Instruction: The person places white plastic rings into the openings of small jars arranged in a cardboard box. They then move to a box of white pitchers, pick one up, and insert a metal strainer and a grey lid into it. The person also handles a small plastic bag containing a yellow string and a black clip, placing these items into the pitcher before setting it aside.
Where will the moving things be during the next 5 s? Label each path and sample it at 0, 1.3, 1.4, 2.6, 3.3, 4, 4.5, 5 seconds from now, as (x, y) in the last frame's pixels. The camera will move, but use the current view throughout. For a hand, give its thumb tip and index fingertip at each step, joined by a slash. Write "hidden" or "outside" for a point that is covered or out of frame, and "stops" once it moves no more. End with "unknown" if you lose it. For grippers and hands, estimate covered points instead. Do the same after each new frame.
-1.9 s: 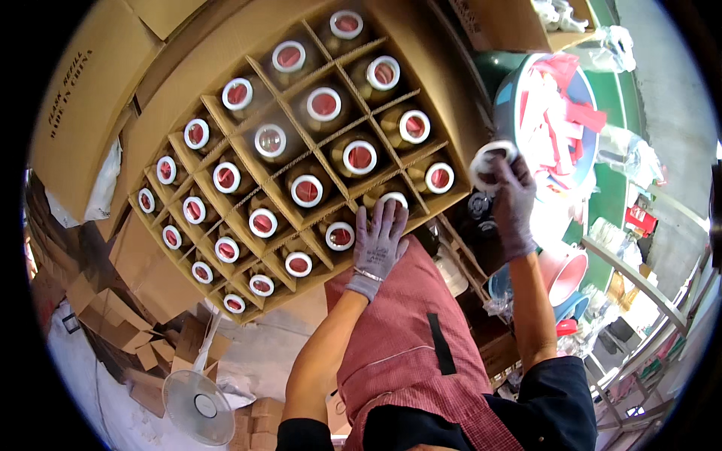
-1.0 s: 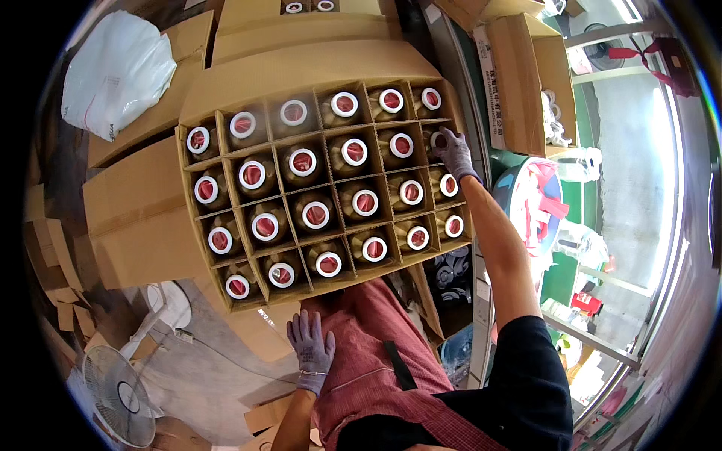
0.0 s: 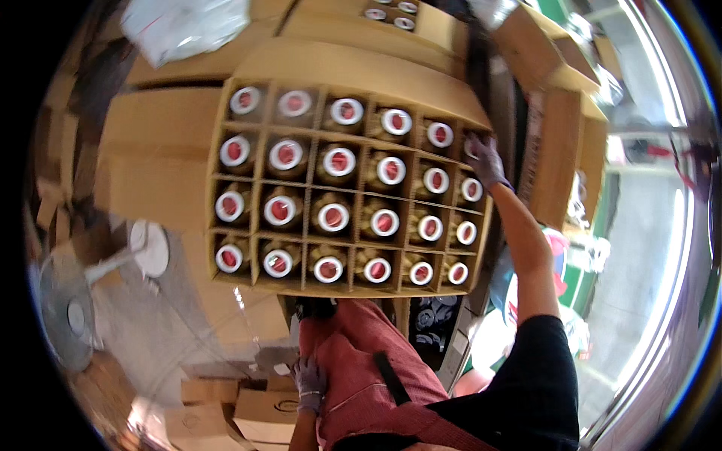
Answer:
cardboard box of pink pitchers: hidden (202, 438) (202, 438) (201, 438) (206, 419) (192, 401) (207, 327) (236, 310)
left hand: (322, 366)/(313, 355) (305, 419)/(306, 418) (281, 426)/(281, 427) (207, 429)/(205, 428) (217, 435)/(224, 443) (216, 441)/(222, 441) (190, 369)/(184, 367) (231, 338)/(221, 328)
right hand: (472, 158)/(473, 136) (256, 282)/(236, 272) (239, 303)/(220, 296) (198, 445)/(179, 439) (188, 407)/(177, 402) (180, 383)/(177, 377) (249, 340)/(245, 326) (261, 312)/(257, 300)

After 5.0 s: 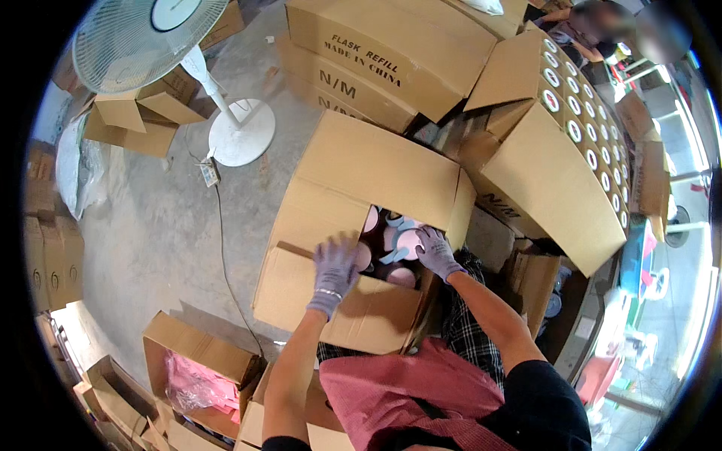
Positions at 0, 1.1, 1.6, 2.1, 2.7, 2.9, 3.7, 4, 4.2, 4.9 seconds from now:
cardboard box of pink pitchers: (367, 242) (363, 224) (336, 227) (343, 233) (331, 226) (336, 233) stops
cardboard box of white pitchers: (305, 412) (305, 412) (305, 412) (305, 412) (305, 412) (305, 412) (327, 445) (348, 415) (352, 402) (333, 429)
left hand: (351, 272)/(347, 251) (252, 285)/(245, 267) (246, 296)/(218, 287) (260, 257)/(253, 256) (274, 331)/(266, 323) (335, 423)/(326, 418) outside (412, 400)/(383, 406) (403, 380)/(381, 380) outside
right hand: (419, 250)/(418, 234) (471, 167)/(469, 155) (361, 142)/(360, 112) (418, 155)/(419, 149) (372, 285)/(363, 261) (370, 314)/(353, 301) (365, 316)/(357, 312) (264, 322)/(260, 316) (272, 360)/(264, 355) (309, 432)/(308, 431)

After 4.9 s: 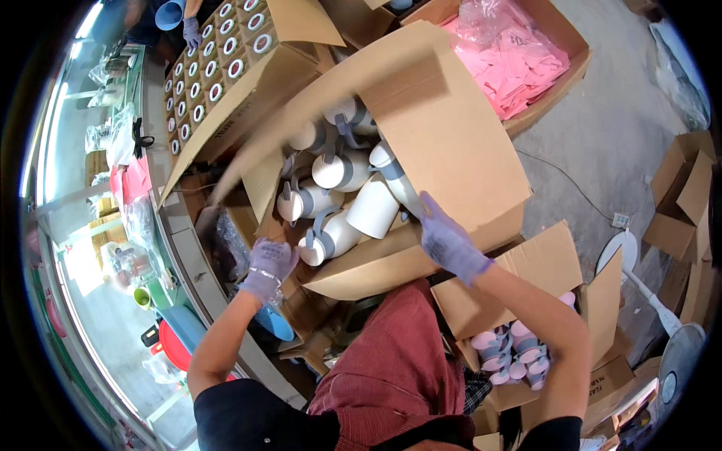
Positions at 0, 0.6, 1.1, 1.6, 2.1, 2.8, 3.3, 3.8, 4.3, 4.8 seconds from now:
cardboard box of white pitchers: (367, 180) (371, 176) (425, 206) (437, 211) (598, 230) (536, 379) (541, 359) (537, 372) (536, 383) (545, 369)
white pitcher with grey handle: (397, 180) (397, 180) (449, 238) (454, 252) (571, 246) (534, 412) (530, 398) (526, 414) (530, 414) (538, 394)
white pitcher with grey collar: (373, 207) (373, 207) (397, 251) (387, 266) (478, 299) (530, 377) (526, 364) (512, 383) (524, 383) (530, 361)
left hand: (298, 249)/(283, 255) (268, 233)/(239, 229) (286, 229)/(265, 226) (240, 200)/(242, 205) (257, 103)/(260, 107) (567, 269)/(568, 258) (454, 386)/(483, 373) (451, 403)/(464, 401) (491, 394)/(500, 393) (494, 371)/(509, 367)
right hand: (435, 223)/(430, 213) (497, 168)/(505, 147) (558, 252)/(563, 232) (578, 265)/(585, 248) unknown

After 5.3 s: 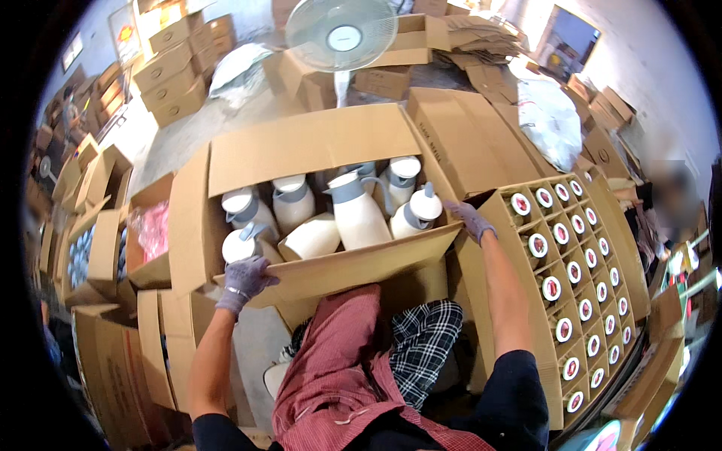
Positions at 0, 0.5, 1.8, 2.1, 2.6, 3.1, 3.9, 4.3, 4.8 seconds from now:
white pitcher with grey handle: (359, 214) (344, 219) (358, 222) (358, 222) (360, 222) (364, 217) (367, 226) (365, 231) (455, 213)
white pitcher with grey collar: (312, 237) (299, 242) (311, 243) (311, 243) (316, 255) (328, 258) (314, 235) (319, 234) (319, 225)
left hand: (274, 282)/(261, 271) (271, 283)/(263, 268) (288, 123)/(277, 125) (282, 193)/(286, 184) (342, 240)/(337, 216) (350, 226)/(350, 215) (330, 200)/(324, 186) (312, 259)/(318, 231) (387, 189)/(391, 173)
right hand: (443, 203)/(442, 202) (451, 220)/(452, 219) (465, 230)/(468, 215) (450, 212)/(452, 196) (349, 208)/(350, 186) (345, 193)/(345, 174) (386, 231)/(394, 213) (377, 236)/(387, 200) (482, 270)/(514, 255)

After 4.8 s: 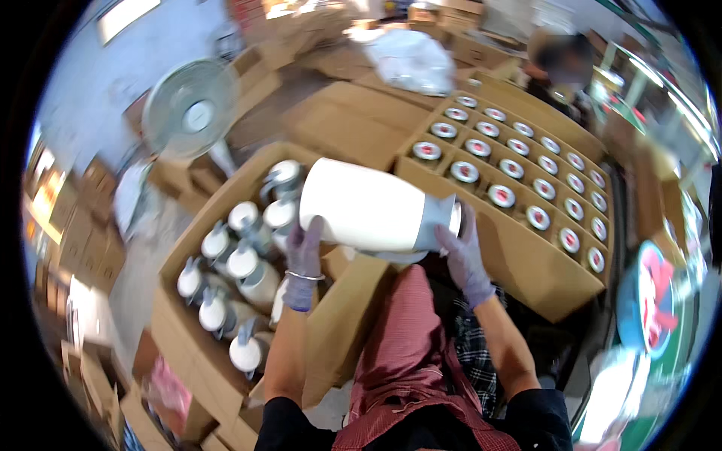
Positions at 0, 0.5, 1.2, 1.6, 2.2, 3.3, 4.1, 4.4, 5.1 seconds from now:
white pitcher with grey handle: (378, 209) (483, 329) (506, 342) (504, 338) (501, 331) (474, 354) (469, 357) (470, 354) (457, 355)
silvered glass flask liner with white ring: (593, 262) (593, 262) (588, 255) (539, 259) (478, 310) hidden hidden hidden (477, 326)
left hand: (315, 226)/(308, 210) (445, 270)/(449, 287) (472, 294)/(472, 306) (501, 234)/(521, 246) (471, 314)/(478, 291) (447, 328)/(463, 311) (449, 326)/(460, 312) (453, 333)/(463, 322) (521, 289)/(520, 289)
right hand: (433, 231)/(450, 200) (463, 388)/(473, 372) (587, 256)/(594, 236) (551, 285)/(573, 246) (504, 351)/(506, 344) (507, 438)/(509, 440) (491, 388)/(489, 383) (500, 422)/(507, 419) (537, 304)/(548, 283)

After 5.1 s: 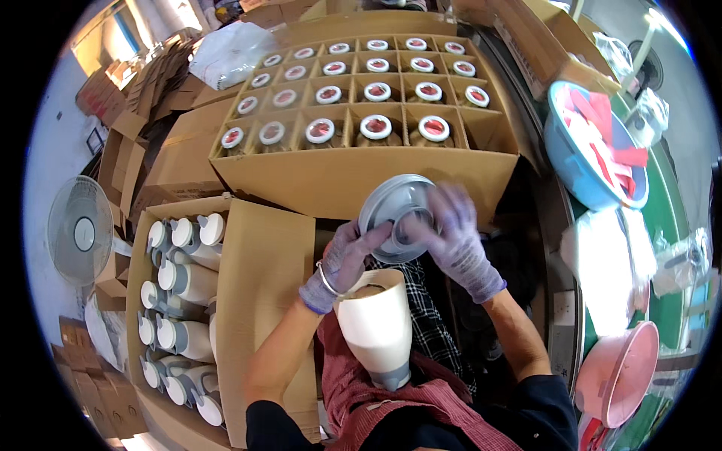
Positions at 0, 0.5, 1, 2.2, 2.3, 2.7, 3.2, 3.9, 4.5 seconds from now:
white pitcher with grey handle: (377, 327) (377, 327) (378, 328) (420, 358) (425, 349) (428, 319) (431, 319) (432, 312) (402, 332)
round grey plastic lid: (399, 218) (363, 252) (368, 282) (478, 335) (484, 331) (487, 298) (496, 311) (473, 315) (446, 319)
left hand: (384, 228)/(397, 224) (349, 282)/(363, 246) (356, 298)/(367, 276) (374, 360)/(377, 346) (373, 347)/(380, 334) (374, 318)/(375, 307) (384, 322)/(384, 313) (388, 317)/(383, 312) (349, 313)/(357, 317)
right hand: (431, 230)/(418, 203) (408, 231)/(397, 237) (367, 251)/(364, 255) (484, 332)/(457, 299) (490, 327)/(461, 293) (501, 287)/(486, 252) (494, 292)/(472, 266) (496, 282)/(473, 269) (466, 323)/(458, 301)

